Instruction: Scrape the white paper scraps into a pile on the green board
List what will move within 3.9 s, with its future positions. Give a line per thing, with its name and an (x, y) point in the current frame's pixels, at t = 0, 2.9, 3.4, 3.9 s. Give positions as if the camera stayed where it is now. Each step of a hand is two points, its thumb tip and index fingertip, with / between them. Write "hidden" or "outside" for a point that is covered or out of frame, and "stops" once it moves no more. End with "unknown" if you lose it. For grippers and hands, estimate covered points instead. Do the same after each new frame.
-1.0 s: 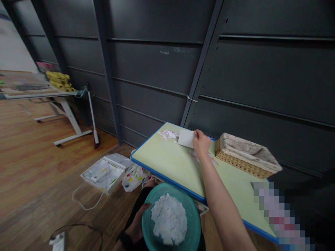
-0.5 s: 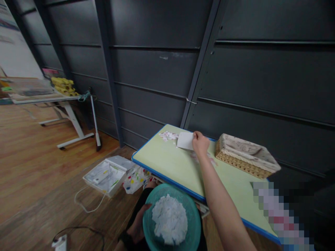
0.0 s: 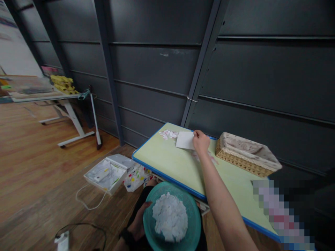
white plastic scraper card: (185, 140) (188, 151) (147, 161) (182, 138)
teal bowl of paper scraps: (172, 218) hidden hidden (184, 221)
right hand: (196, 133)/(194, 132) (198, 149)/(196, 150) (162, 160)/(160, 161) (192, 134)/(191, 135)

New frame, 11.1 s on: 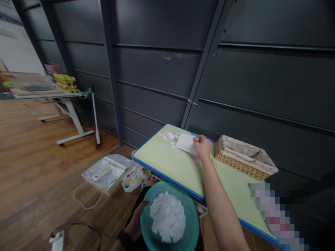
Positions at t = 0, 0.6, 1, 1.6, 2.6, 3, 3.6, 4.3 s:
white plastic scraper card: (187, 144) (183, 147) (180, 149) (176, 154) (189, 141) (189, 142) (188, 144) (186, 146)

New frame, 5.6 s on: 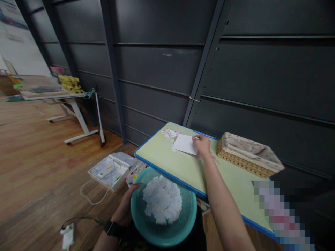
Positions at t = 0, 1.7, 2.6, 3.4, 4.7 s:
white plastic scraper card: (185, 144) (183, 150) (182, 150) (187, 143) (186, 139)
right hand: (195, 138)/(193, 138) (188, 144)/(187, 144) (186, 141)/(185, 141) (197, 137)/(197, 138) (195, 135)/(196, 136)

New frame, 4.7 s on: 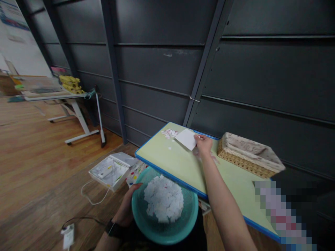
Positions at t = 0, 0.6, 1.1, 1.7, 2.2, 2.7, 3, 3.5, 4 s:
white plastic scraper card: (186, 139) (183, 146) (181, 148) (180, 156) (180, 154) (177, 144) (186, 135) (179, 135) (178, 135)
right hand: (195, 135)/(196, 136) (192, 142)/(191, 143) (189, 143)/(188, 143) (184, 150)/(183, 149) (183, 147)/(183, 147) (185, 139)/(185, 138) (194, 133)/(193, 134) (184, 135)/(184, 135) (183, 135)/(183, 135)

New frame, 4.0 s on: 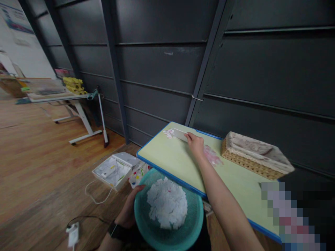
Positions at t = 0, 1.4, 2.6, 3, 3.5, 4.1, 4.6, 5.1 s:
white plastic scraper card: (181, 135) (184, 138) (180, 138) (180, 141) (184, 140) stops
right hand: (186, 135)/(185, 135) (192, 134)/(192, 134) (190, 134)/(188, 134) (189, 134)/(188, 134) (192, 134)/(192, 135) stops

